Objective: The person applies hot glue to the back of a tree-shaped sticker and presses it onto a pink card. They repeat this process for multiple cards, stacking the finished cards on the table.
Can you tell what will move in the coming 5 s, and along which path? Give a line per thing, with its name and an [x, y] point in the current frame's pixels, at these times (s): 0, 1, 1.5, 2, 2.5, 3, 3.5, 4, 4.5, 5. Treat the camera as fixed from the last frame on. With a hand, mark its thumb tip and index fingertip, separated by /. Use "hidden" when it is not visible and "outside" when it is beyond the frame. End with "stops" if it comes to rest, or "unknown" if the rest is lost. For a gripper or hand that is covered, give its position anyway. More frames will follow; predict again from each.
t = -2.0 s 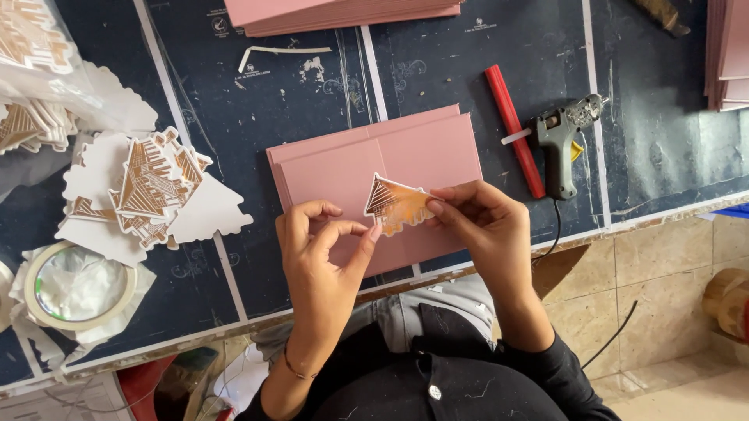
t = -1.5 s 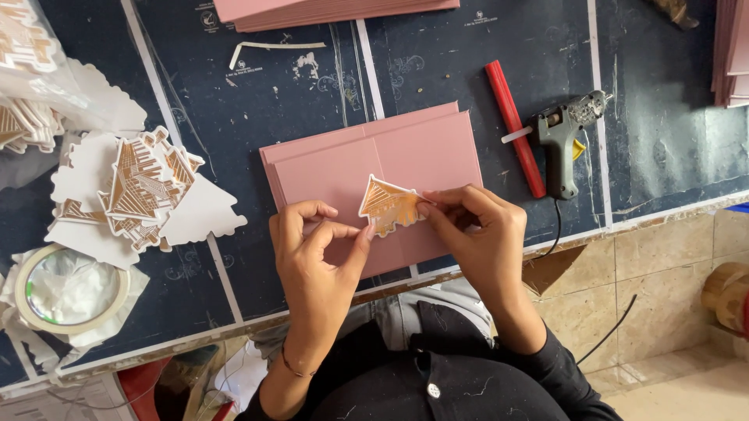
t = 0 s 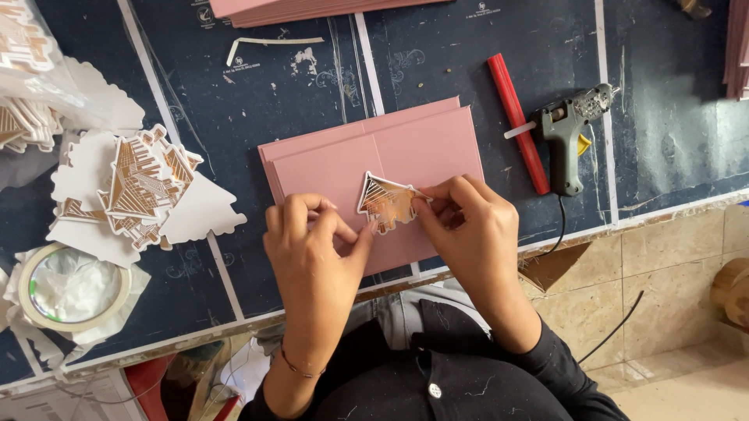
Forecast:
hot glue gun: [565, 126] [565, 126] [565, 131] [562, 128] [578, 128] [623, 186] [449, 266] [446, 259] [438, 268] [454, 244]
gold and white house-shaped sticker: [206, 210] [206, 210] [206, 210] [206, 210] [206, 210] [188, 216] [331, 226] [360, 234] [345, 211] [361, 225]
pink folded card: outside outside [346, 81] [364, 150] [377, 204] [373, 198] stops
left hand: [371, 226]/[346, 243] outside unknown
right hand: [417, 200]/[432, 197] [547, 174]/[587, 147] [544, 169]/[585, 141] [545, 161]/[587, 131] [569, 152]/[593, 140] [630, 214]/[582, 190] [425, 277]/[439, 261] [418, 267]/[443, 258] [416, 268]/[452, 271] [428, 246]/[464, 255]

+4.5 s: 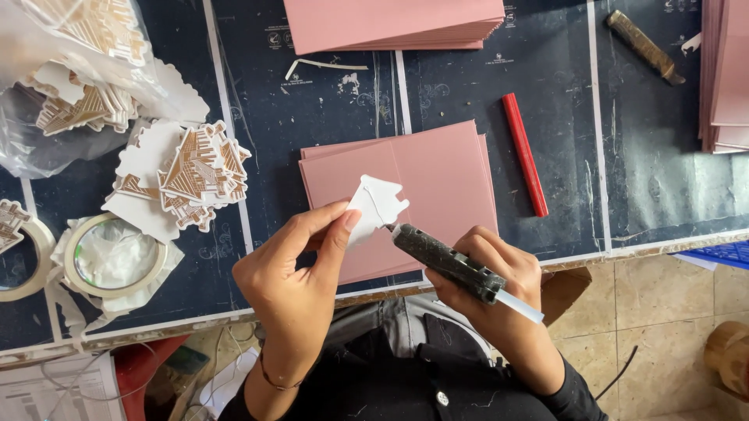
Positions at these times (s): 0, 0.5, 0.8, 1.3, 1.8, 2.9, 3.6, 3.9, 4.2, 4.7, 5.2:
hot glue gun: [451, 263] [467, 241] [463, 252] [583, 168] [577, 158] stops
gold and white house-shaped sticker: [376, 206] [386, 219] [378, 211] [381, 196] [386, 185] [400, 166] [470, 160] [416, 206] [407, 214] [398, 213] [397, 214]
left hand: [352, 218]/[343, 208] [370, 228]/[361, 216] [356, 221]/[349, 212] [362, 203]/[358, 202] [389, 203]/[374, 208] [372, 188]/[369, 174] [414, 236]/[390, 191] [388, 232]/[380, 218] [382, 228]/[373, 234] [375, 226]/[367, 235] [375, 224]/[367, 234]
right hand: [429, 266]/[460, 272] [443, 243]/[473, 257] [442, 251]/[473, 268] [562, 183]/[590, 178] [399, 249]/[421, 221] [426, 185]/[430, 175] [509, 176]/[503, 170] [446, 216]/[454, 201] [437, 220]/[442, 207] [432, 215]/[434, 201] [430, 215]/[436, 203]

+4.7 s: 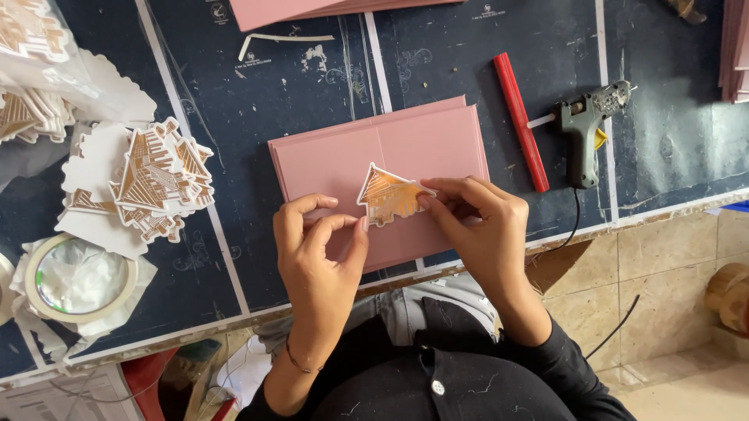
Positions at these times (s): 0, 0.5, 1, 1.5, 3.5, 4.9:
hot glue gun: [584, 122] [584, 122] [584, 122] [584, 122] [578, 128] [628, 155]
gold and white house-shaped sticker: [152, 174] [152, 174] [152, 174] [152, 174] hidden [129, 179]
pink folded card: [339, 5] [339, 5] [339, 5] [339, 5] outside [394, 204]
left hand: [363, 217]/[356, 228] [364, 215]/[355, 228] [363, 216]/[355, 229] [364, 217]/[356, 231] outside [109, 168]/[110, 163]
right hand: [426, 199]/[426, 184] [423, 199]/[429, 186] [422, 199]/[431, 189] [422, 200]/[430, 190] [555, 158]/[600, 129] [619, 180]/[601, 163]

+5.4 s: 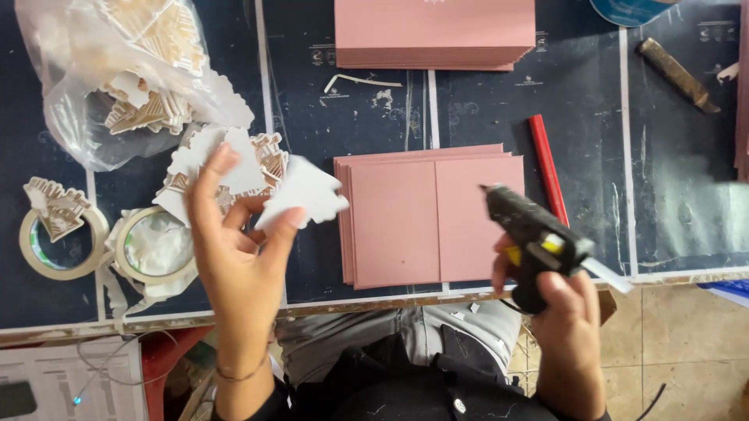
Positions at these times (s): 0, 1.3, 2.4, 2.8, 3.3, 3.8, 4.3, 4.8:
hot glue gun: [538, 240] [471, 270] [484, 265] [604, 177] [596, 178] stops
gold and white house-shaped sticker: [304, 195] [399, 208] [405, 205] [394, 192] [417, 199] [446, 203] [475, 181] [480, 177]
left hand: [297, 208]/[227, 156] [379, 227]/[361, 221] [384, 219]/[367, 215] [371, 210]/[360, 198] [411, 231]/[395, 227] [458, 236]/[453, 230] [425, 181]/[410, 164] [432, 158]/[415, 166]
right hand: [544, 275]/[512, 233] [448, 273]/[479, 288] [464, 266]/[494, 285] [585, 196]/[615, 193] [421, 261]/[452, 236] [485, 223]/[484, 226] [496, 208]/[508, 211] [498, 204]/[509, 207]

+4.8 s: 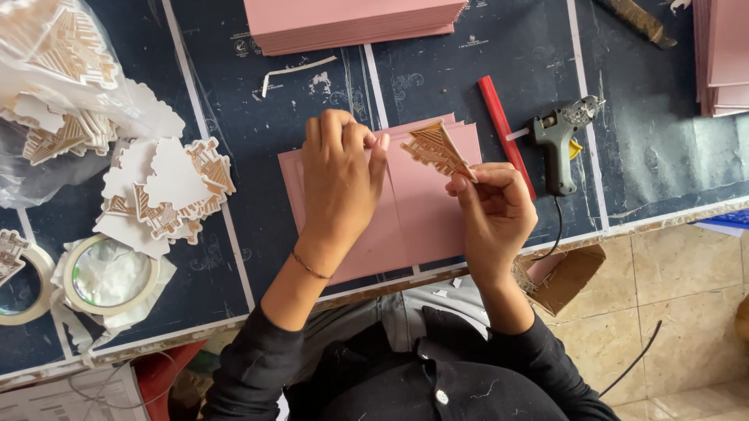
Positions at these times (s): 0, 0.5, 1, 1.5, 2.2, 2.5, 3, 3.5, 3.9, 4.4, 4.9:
gold and white house-shaped sticker: [437, 150] [442, 146] [464, 156] [451, 166] [408, 209] [403, 211] [398, 211] stops
left hand: [384, 137]/[368, 149] [271, 106]/[318, 157] [398, 234]/[381, 227] [333, 204]/[343, 209] [367, 227]/[363, 234] [380, 230]/[367, 240] stops
right hand: [458, 176]/[470, 178] [466, 173]/[483, 159] [490, 176]/[496, 170] [480, 186]/[490, 181] [438, 213]/[445, 204] [428, 215]/[437, 206] [428, 209]/[436, 199] stops

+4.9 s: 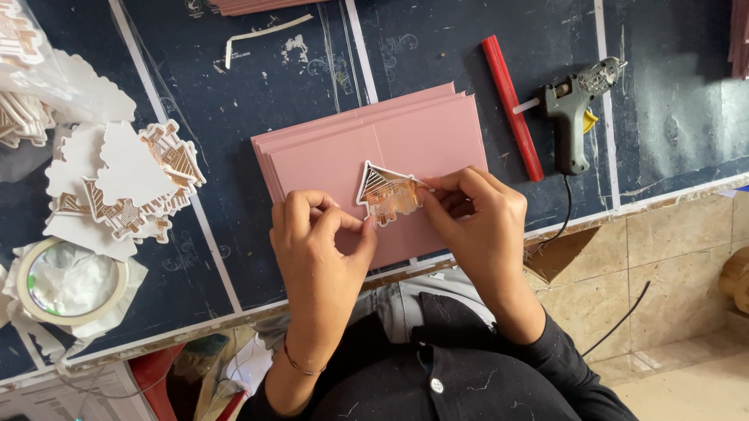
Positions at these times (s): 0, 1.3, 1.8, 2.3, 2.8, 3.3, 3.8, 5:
hot glue gun: [571, 103] [571, 103] [569, 105] [571, 108] [569, 107] [642, 134] [603, 205] [467, 263]
gold and white house-shaped sticker: [129, 167] [129, 167] [129, 167] [129, 167] [129, 167] [132, 161] [222, 184] [364, 199]
pink folded card: outside outside [351, 62] [377, 136] [399, 200] stops
left hand: [370, 221]/[354, 236] outside unknown
right hand: [424, 194]/[431, 185] [564, 159]/[600, 137] [554, 151]/[589, 137] [557, 154]/[596, 124] [548, 134]/[591, 120] [625, 150]/[626, 145] [590, 228]/[580, 174] [442, 263]/[472, 262]

